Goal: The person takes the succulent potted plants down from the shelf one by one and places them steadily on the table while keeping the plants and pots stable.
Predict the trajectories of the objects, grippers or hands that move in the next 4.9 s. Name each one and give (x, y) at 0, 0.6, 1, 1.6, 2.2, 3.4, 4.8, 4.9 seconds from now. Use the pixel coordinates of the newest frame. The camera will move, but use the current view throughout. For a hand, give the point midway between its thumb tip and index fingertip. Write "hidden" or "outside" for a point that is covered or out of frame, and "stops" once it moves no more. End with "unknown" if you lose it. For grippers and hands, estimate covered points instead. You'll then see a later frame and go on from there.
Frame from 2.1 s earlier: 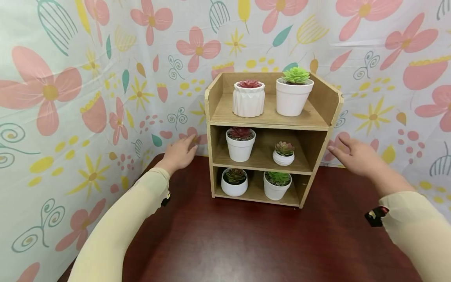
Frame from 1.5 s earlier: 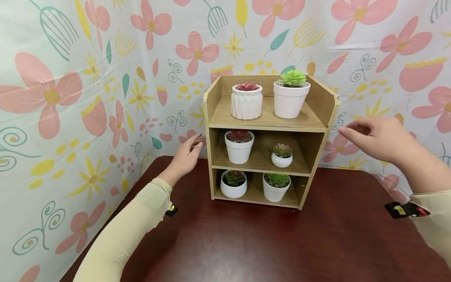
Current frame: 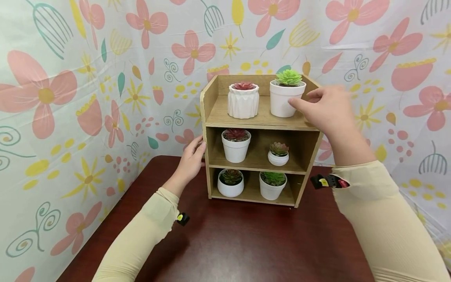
bright green succulent in tapered white pot: (286, 96) (287, 96) (287, 95) (287, 96) (287, 96) (285, 91) (340, 66) (348, 65)
right hand: (304, 98) (293, 99) (292, 96) (292, 96) (291, 97) (288, 92) (344, 73) (351, 73)

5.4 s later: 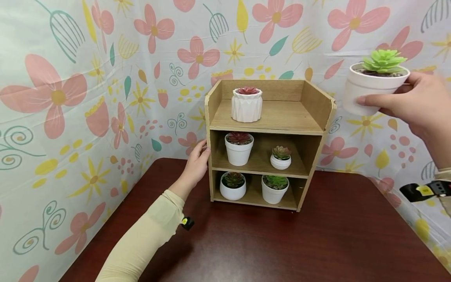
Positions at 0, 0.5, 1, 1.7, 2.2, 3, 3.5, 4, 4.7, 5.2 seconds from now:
bright green succulent in tapered white pot: (374, 85) (375, 102) (367, 121) (350, 143) (339, 159) (328, 175) (324, 184) (321, 189) (320, 193) (320, 194)
right hand: (376, 92) (376, 110) (366, 127) (349, 148) (341, 162) (332, 179) (325, 189) (323, 193) (323, 198) (324, 198)

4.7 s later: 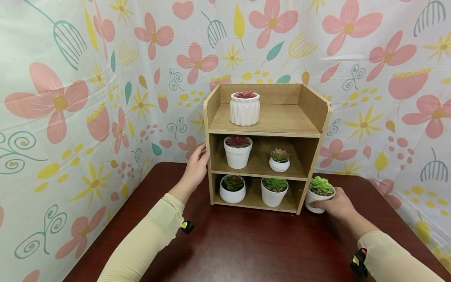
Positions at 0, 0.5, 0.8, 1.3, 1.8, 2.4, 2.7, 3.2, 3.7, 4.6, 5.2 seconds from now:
left hand: (216, 146) (216, 147) (216, 147) (217, 146) (217, 147) (216, 147) (214, 145) (216, 135) (235, 109) (242, 95) (250, 100)
right hand: (322, 199) (323, 200) (323, 201) (323, 201) (324, 195) (337, 183) (336, 173) (336, 156) (331, 151) (318, 151) (319, 150)

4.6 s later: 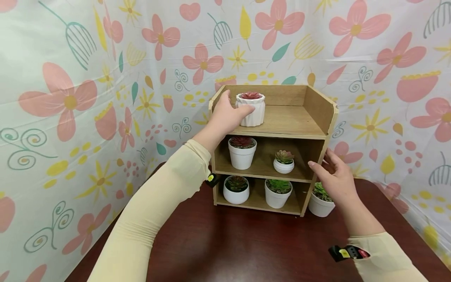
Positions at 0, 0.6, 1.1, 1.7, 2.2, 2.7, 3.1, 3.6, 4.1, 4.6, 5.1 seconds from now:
left hand: (247, 96) (255, 101) (253, 100) (255, 102) (257, 104) (257, 105) (257, 105) (258, 103) (260, 100) (259, 101) (253, 104)

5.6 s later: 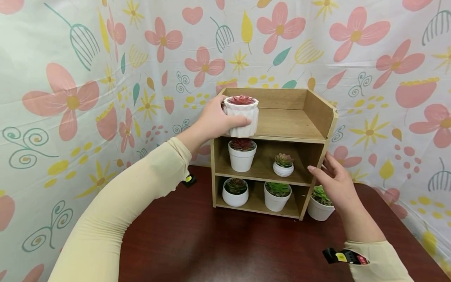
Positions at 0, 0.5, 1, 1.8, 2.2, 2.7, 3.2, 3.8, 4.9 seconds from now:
red succulent in ribbed white pot: (241, 116) (235, 121) (221, 125) (198, 132) (193, 138) (190, 146) (190, 153) (189, 160) (191, 180)
left hand: (249, 111) (243, 111) (230, 121) (208, 128) (201, 134) (197, 144) (197, 150) (196, 156) (199, 177)

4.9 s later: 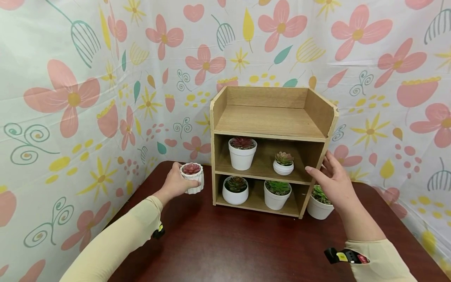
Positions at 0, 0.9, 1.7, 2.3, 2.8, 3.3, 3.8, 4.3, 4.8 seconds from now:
red succulent in ribbed white pot: (192, 178) (195, 187) (195, 190) stops
left hand: (199, 175) (203, 185) (202, 187) (201, 188) (200, 190) (201, 190) (198, 185) (206, 162) (215, 145)
right hand: (322, 155) (322, 155) (324, 156) (323, 156) (323, 157) (323, 157) (328, 161) (335, 169) (312, 169)

